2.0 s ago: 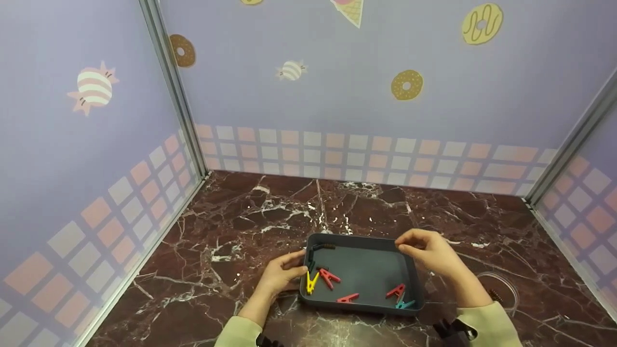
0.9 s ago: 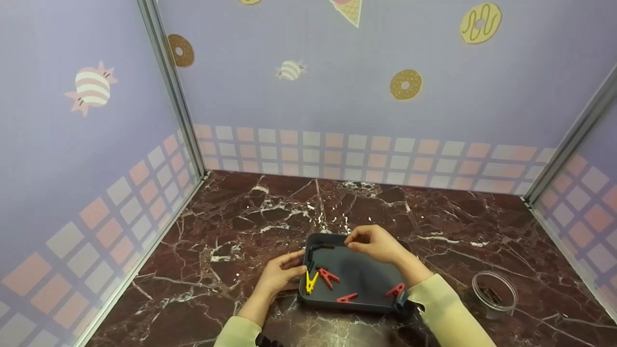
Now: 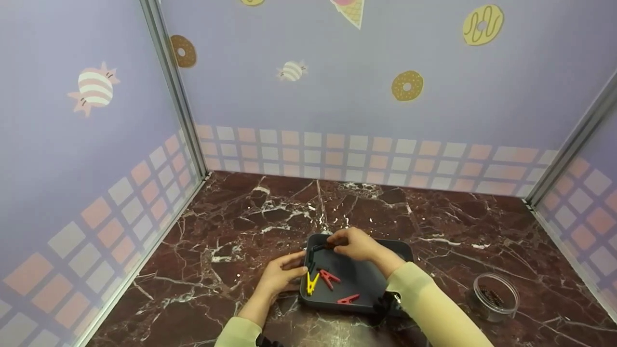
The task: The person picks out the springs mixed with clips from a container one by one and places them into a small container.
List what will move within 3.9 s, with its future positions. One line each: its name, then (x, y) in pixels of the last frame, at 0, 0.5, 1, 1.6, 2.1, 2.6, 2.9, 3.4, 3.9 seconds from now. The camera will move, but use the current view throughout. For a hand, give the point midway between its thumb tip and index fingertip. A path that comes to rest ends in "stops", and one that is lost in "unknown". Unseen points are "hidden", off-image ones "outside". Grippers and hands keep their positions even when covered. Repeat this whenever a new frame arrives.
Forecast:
small brown spring: (329, 247) (329, 250) (327, 253) (328, 258) (329, 255) (341, 245) (354, 244) (373, 249) (394, 255)
right hand: (327, 242) (327, 247) (325, 251) (325, 257) (327, 253) (337, 244) (349, 241) (367, 246) (388, 251)

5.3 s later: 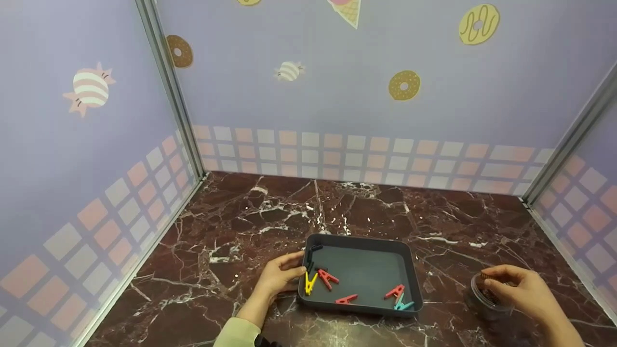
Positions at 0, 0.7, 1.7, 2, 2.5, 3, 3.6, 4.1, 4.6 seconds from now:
right hand: (477, 273) (477, 281) (448, 258) (437, 256) (406, 248) (377, 243) (343, 239) (325, 247) (318, 261)

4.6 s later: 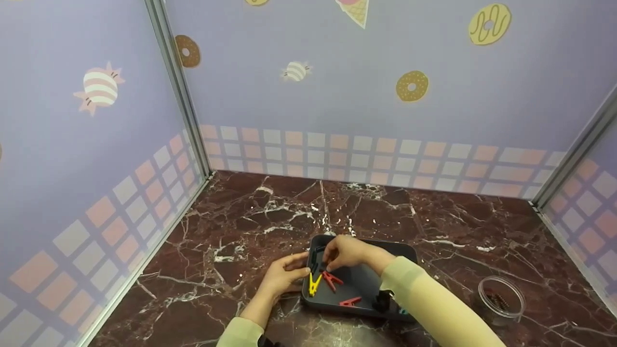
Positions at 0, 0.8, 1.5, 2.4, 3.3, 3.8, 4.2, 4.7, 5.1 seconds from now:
small brown spring: (326, 269) (324, 269) (325, 265) (348, 255) (395, 261) (425, 267) (457, 271) (488, 282) (499, 286)
right hand: (323, 262) (321, 265) (323, 262) (346, 251) (392, 258) (420, 264) (453, 267) (484, 278) (496, 285)

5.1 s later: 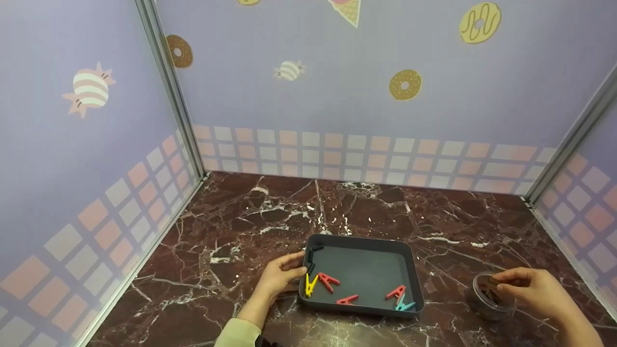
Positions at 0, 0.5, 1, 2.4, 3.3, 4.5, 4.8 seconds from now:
right hand: (490, 280) (487, 270) (464, 260) (381, 240) (337, 234) (316, 247) (319, 251)

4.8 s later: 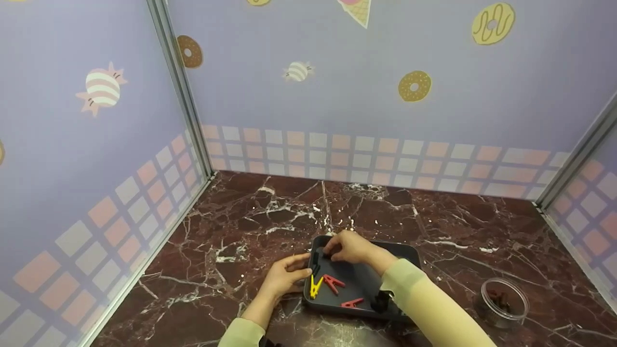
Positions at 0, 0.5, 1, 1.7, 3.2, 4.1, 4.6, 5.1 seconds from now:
small black spring: (325, 255) (327, 264) (328, 264) (332, 258) (371, 256) (440, 263) (487, 273) hidden
right hand: (325, 253) (325, 261) (325, 261) (328, 256) (367, 253) (437, 259) (483, 270) (500, 279)

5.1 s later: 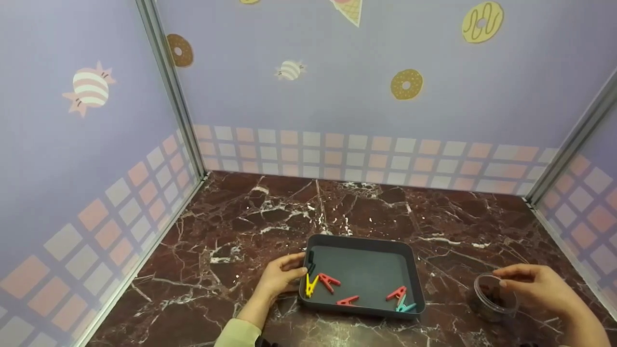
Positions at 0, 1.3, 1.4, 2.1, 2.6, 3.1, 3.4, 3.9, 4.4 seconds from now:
right hand: (492, 274) (435, 241) (430, 240) (385, 237) (353, 239) (326, 246) (314, 254) (312, 261) (310, 267)

